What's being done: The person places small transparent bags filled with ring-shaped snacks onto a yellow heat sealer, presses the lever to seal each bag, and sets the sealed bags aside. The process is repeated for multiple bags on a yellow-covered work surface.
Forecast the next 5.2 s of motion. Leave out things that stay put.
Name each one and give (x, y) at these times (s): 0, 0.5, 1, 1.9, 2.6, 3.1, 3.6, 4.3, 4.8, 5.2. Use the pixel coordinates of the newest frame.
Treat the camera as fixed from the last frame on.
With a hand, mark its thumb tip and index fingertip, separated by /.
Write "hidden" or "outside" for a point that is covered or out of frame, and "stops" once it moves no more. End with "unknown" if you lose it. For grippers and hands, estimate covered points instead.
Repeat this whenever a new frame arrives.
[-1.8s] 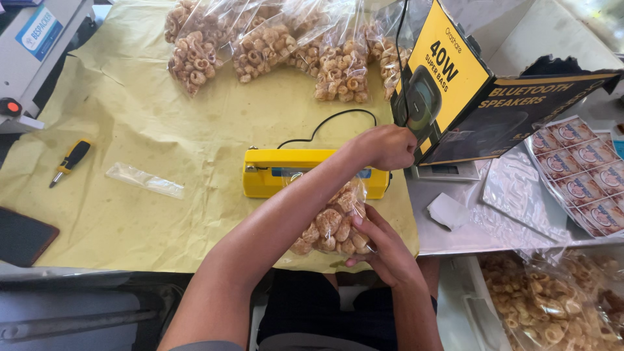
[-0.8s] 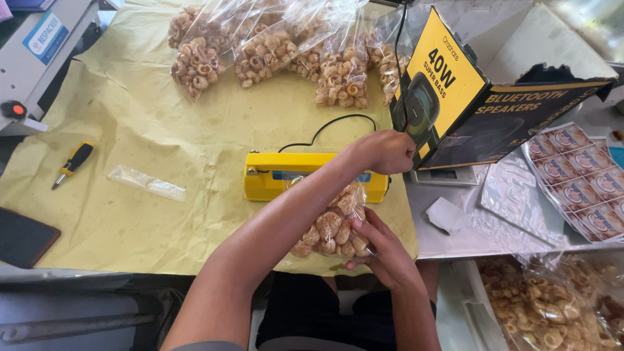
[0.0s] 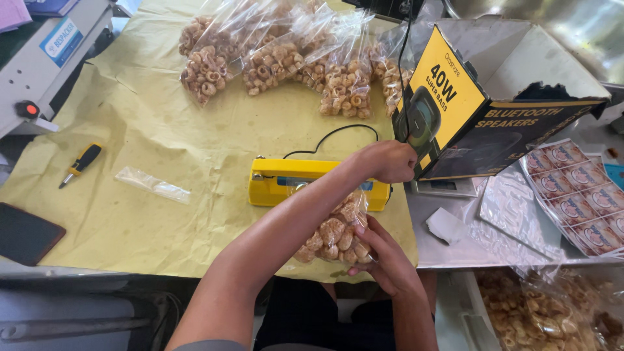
yellow heat sealer lever arm: (322, 169) (307, 122) (195, 108) stops
clear bag of ring snacks: (335, 232) (329, 220) (329, 222) (329, 222) (329, 225) (330, 226) (333, 227) (330, 224) stops
left hand: (404, 173)/(405, 174) (359, 64)/(381, 64) (133, 24)/(145, 10) (307, 174)/(317, 152) (330, 174)/(338, 165) (358, 171)/(363, 165) (372, 174)/(381, 164) (359, 154)/(362, 150) (367, 182)/(366, 183) (351, 165)/(355, 168)

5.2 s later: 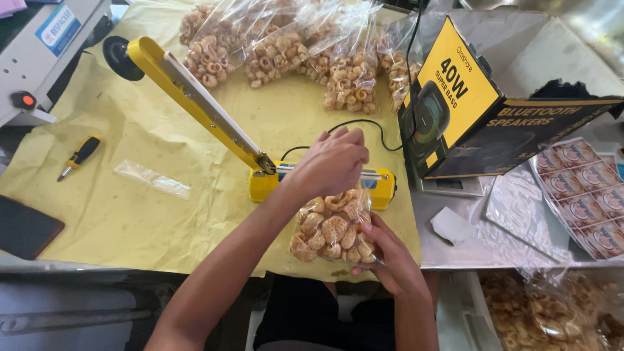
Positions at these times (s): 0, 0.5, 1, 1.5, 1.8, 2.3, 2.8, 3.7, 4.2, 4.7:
clear bag of ring snacks: (331, 226) (333, 223) (334, 223) (343, 227) (346, 232) (337, 207) (333, 217) (335, 225) stops
left hand: (357, 165)/(360, 167) (293, 162)/(293, 166) (293, 163)/(296, 166) (309, 161)/(303, 162) (315, 163)/(306, 164) (317, 221)/(302, 193) (328, 238)/(318, 205) (333, 246)/(323, 209) stops
right hand: (368, 226)/(356, 212) (366, 227)/(352, 213) (363, 230)/(352, 216) (376, 234)/(355, 218) (378, 243)/(358, 219) (346, 243)/(360, 195) (369, 208)/(364, 194) (386, 186)/(390, 179) (411, 185)/(401, 183) (369, 224)/(369, 209)

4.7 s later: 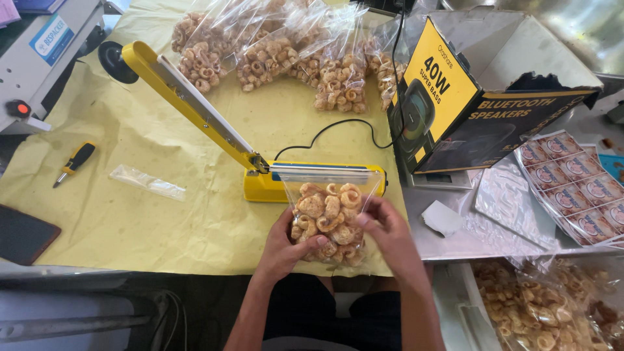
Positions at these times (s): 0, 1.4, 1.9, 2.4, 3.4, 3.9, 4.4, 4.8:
clear bag of ring snacks: (328, 219) (358, 249) (450, 198) (559, 306) stops
clear bag of ring snacks: (265, 59) (265, 59) (265, 59) (265, 59) (265, 52) (320, 10) (324, 196) (311, 212)
left hand: (325, 238)/(315, 204) (343, 247)/(343, 233) (234, 260)/(233, 250) (250, 229)/(240, 220) (311, 55)/(307, 33) outside (319, 133)/(327, 126) (286, 183)/(275, 158)
right hand: (362, 214)/(362, 200) (366, 250)/(370, 226) (467, 199)/(456, 194) (409, 202)/(404, 198) (385, 271)/(388, 273) (386, 271)/(387, 273) (380, 221)/(387, 186) (343, 206)/(345, 203)

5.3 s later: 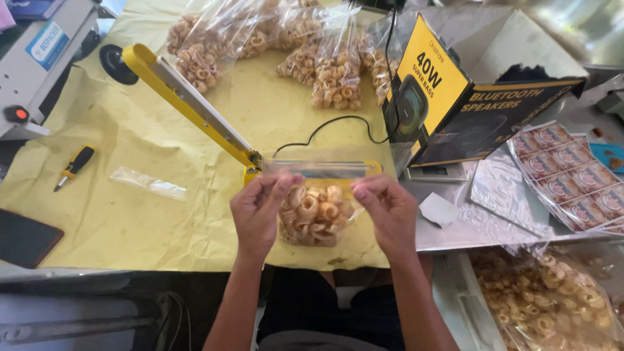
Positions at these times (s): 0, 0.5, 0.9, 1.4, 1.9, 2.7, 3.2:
clear bag of ring snacks: (316, 211) (326, 217) (328, 218) (329, 216) (331, 218) (322, 217) (319, 225)
left hand: (285, 181)/(291, 177) (285, 178)/(296, 178) (307, 190)/(310, 188) (297, 182)/(305, 184) (292, 188)/(300, 191) (295, 205)/(294, 193) (293, 209)/(291, 195)
right hand: (357, 192)/(359, 190) (376, 178)/(368, 187) (366, 202)/(367, 192) (371, 190)/(366, 194) (369, 196)/(366, 199) (361, 201)/(358, 198) (371, 198)/(383, 186)

